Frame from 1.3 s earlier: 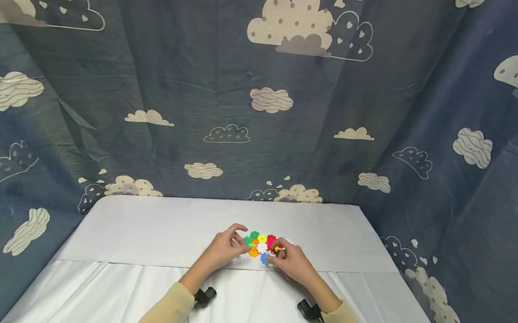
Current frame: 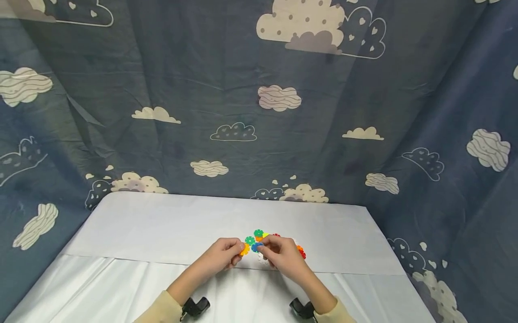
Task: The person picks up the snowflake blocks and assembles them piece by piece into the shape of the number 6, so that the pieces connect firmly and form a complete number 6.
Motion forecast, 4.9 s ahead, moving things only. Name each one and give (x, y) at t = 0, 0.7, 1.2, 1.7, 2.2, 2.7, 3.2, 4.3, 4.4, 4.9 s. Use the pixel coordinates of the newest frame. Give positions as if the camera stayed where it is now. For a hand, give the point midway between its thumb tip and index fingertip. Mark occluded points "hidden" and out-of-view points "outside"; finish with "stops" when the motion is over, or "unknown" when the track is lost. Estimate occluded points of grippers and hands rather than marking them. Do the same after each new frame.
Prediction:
orange snowflake block: (244, 250) (247, 253) (248, 258) (239, 246) (242, 251) (246, 259) (245, 258) (242, 268) (242, 267) (247, 270)
blue snowflake block: (257, 247) (256, 250) (254, 253) (244, 244) (245, 243) (253, 253) (254, 255) (242, 260) (242, 259) (247, 261)
white snowflake block: hidden hidden hidden (263, 257) (261, 250) (262, 249) (260, 252) (246, 253) stops
white snowflake block: hidden hidden hidden hidden hidden hidden hidden (259, 250) (258, 250) (267, 240)
left hand: (252, 249) (255, 252) (256, 254) (244, 244) (253, 243) (261, 254) (262, 258) (254, 250) stops
right hand: (264, 248) (263, 251) (262, 250) (271, 256) (273, 248) (272, 248) (272, 252) (270, 248) (268, 248) (274, 242)

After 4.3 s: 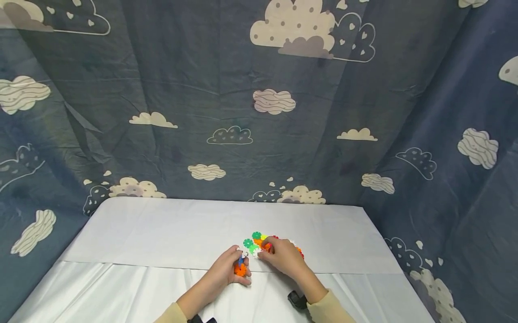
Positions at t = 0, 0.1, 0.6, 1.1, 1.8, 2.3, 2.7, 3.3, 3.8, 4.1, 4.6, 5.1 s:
orange snowflake block: (240, 270) (240, 270) (245, 273) (240, 270) (239, 275) (241, 274) (238, 272) (238, 277) (239, 279) (238, 282) (237, 283) (240, 279)
white snowflake block: (257, 252) (257, 252) (264, 242) (254, 248) (253, 252) (251, 248) (239, 245) (244, 248) (245, 252) stops
red snowflake block: hidden hidden (262, 254) (262, 254) (262, 254) (262, 254) (262, 253) (258, 245) (252, 249) (255, 254) stops
left hand: (252, 252) (252, 251) (253, 252) (253, 252) (254, 255) (252, 250) (245, 248) (254, 246) (257, 251) (260, 255) stops

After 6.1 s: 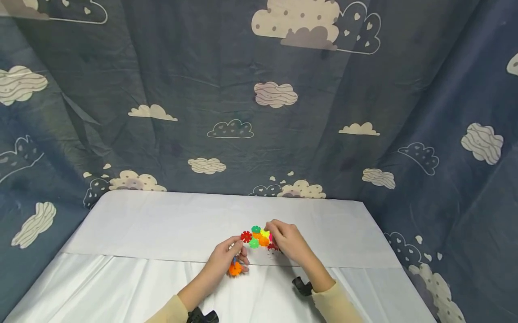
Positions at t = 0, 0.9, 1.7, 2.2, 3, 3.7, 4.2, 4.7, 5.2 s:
orange snowflake block: (235, 269) (235, 276) (233, 284) stops
blue snowflake block: (235, 259) (233, 265) (232, 272) stops
red snowflake block: (246, 237) (239, 240) (243, 248) (243, 250) (240, 246) (241, 250) (237, 246) stops
white snowflake block: hidden (266, 241) (252, 245) (251, 247) (245, 243) stops
red snowflake block: hidden hidden hidden hidden hidden (285, 238) (292, 242) (273, 239) (257, 247)
right hand: (272, 229) (273, 245) (261, 247) (259, 249) (271, 233) (288, 239) (298, 240) (281, 238) (265, 244)

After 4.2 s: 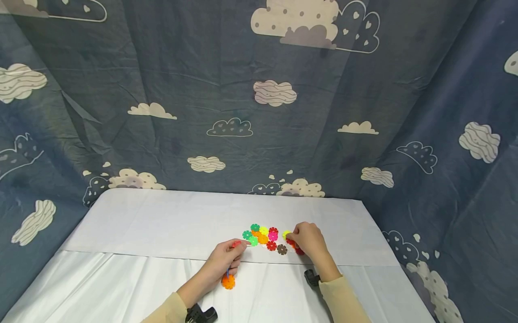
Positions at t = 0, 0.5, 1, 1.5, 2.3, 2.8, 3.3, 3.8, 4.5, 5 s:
orange snowflake block: (228, 282) (229, 283) (230, 283) (231, 284) (249, 263) (262, 266) (266, 280) (266, 281) (260, 288) (255, 290)
blue snowflake block: (228, 273) (229, 271) (229, 272) (233, 267) (240, 259) (253, 266) (257, 280) (256, 280) (250, 284) (246, 286)
white snowflake block: (231, 263) (231, 263) (231, 264) (232, 261) (232, 256) (245, 266) (248, 279) (247, 279) (241, 282) (238, 283)
white snowflake block: hidden hidden hidden hidden (228, 248) (238, 261) (244, 271) (243, 271) (239, 272) (236, 273)
red snowflake block: (236, 244) (233, 242) (235, 243) (236, 246) (229, 241) (234, 252) (240, 262) (239, 262) (237, 263) (235, 264)
white snowflake block: (245, 243) (244, 243) (246, 243) (246, 244) (231, 232) (236, 244) (242, 253) stops
red snowflake block: (291, 240) (272, 237) (256, 245) (253, 246) (233, 224) (237, 236) (245, 245) stops
orange snowflake block: (263, 239) (263, 239) (263, 239) (263, 239) (263, 239) (263, 239) (263, 238) (257, 236) (252, 241) (250, 243)
left hand: (256, 243) (254, 242) (255, 243) (256, 245) (240, 228) (246, 236) (253, 243) stops
right hand: (297, 238) (280, 236) (264, 242) (261, 242) (257, 262) (268, 251) (270, 239) (267, 234) (262, 241) (259, 242)

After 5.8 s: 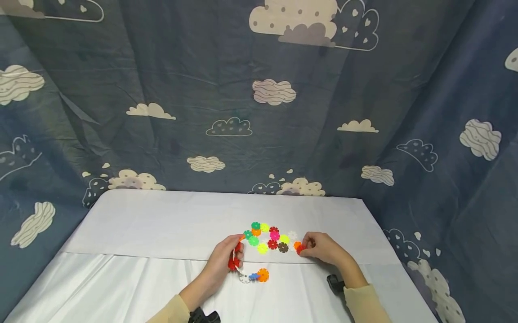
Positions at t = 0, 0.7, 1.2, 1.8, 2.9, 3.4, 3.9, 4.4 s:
orange snowflake block: (263, 275) (265, 280) (265, 287) stops
blue snowflake block: (254, 277) (255, 282) (255, 288) (255, 286) (254, 285) (254, 286) (252, 290) (254, 286)
white snowflake block: (244, 278) (246, 283) (245, 287) stops
red snowflake block: (302, 249) (253, 239) (253, 243) (251, 240) (250, 241) (250, 242) (248, 242) (246, 239)
orange snowflake block: (297, 245) (297, 245) (297, 245) hidden (277, 238) (259, 241) (256, 241) (254, 238)
left hand: (250, 236) (254, 242) (258, 246) (257, 244) (256, 236) stops
right hand: (308, 250) (265, 241) (264, 244) (280, 227) (284, 241) (267, 243) (264, 244) (287, 228)

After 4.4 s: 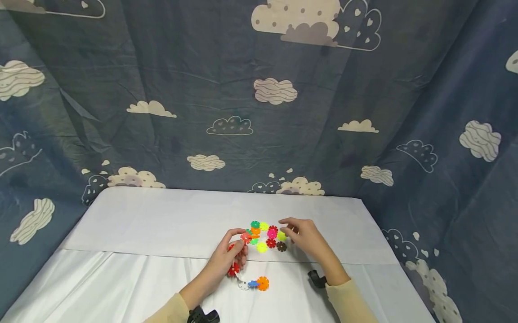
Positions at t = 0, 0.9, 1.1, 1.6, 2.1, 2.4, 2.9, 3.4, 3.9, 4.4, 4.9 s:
orange snowflake block: (263, 284) (264, 284) (263, 283) (262, 282) (263, 282) (263, 283) (263, 283) (263, 283) (264, 266) (268, 244) (268, 251)
blue snowflake block: (253, 284) (253, 285) (253, 284) (252, 283) (253, 283) (253, 285) (253, 285) (253, 285) (255, 269) (264, 254) (266, 262)
white snowflake block: (244, 285) (243, 285) (244, 284) (243, 284) (243, 285) (243, 286) (243, 286) (244, 286) (246, 273) (258, 260) (261, 270)
white snowflake block: (237, 279) (238, 278) (237, 278) (237, 278) (238, 278) (238, 278) (238, 278) (238, 279) (239, 269) (250, 264) (254, 274)
red snowflake block: (233, 270) (233, 270) (233, 269) (233, 270) (234, 270) (233, 270) (234, 270) (234, 271) (232, 264) (242, 263) (246, 274)
white snowflake block: hidden hidden hidden (233, 261) (233, 260) (233, 260) (234, 260) (234, 261) (235, 259) (236, 257) (238, 270)
red snowflake block: (231, 249) (231, 249) (231, 248) (231, 247) (234, 252) (236, 255) (237, 255) (234, 251) (232, 247) (230, 252) (231, 264)
orange snowflake block: hidden hidden hidden hidden hidden hidden hidden hidden (230, 236) (230, 246) (230, 257)
red snowflake block: (246, 238) (248, 239) (246, 239) (246, 238) (246, 238) (245, 237) (246, 238) (245, 239) (234, 229) (229, 235) (233, 247)
orange snowflake block: (254, 237) (256, 239) (255, 239) (255, 238) (255, 238) (254, 236) (255, 236) (254, 238) (242, 224) (236, 227) hidden
white snowflake block: (292, 234) (291, 235) (281, 233) (265, 237) (264, 237) (263, 236) (263, 236) (261, 239) (250, 222) (242, 222) (242, 233)
left hand: (253, 235) (253, 235) (253, 235) (253, 234) (253, 235) (251, 233) (252, 235) (252, 236) (241, 227) (240, 230) (246, 237)
right hand: (287, 227) (299, 235) (289, 237) (274, 242) (272, 240) (271, 239) (271, 239) (268, 240) (267, 243) (274, 251) (276, 256)

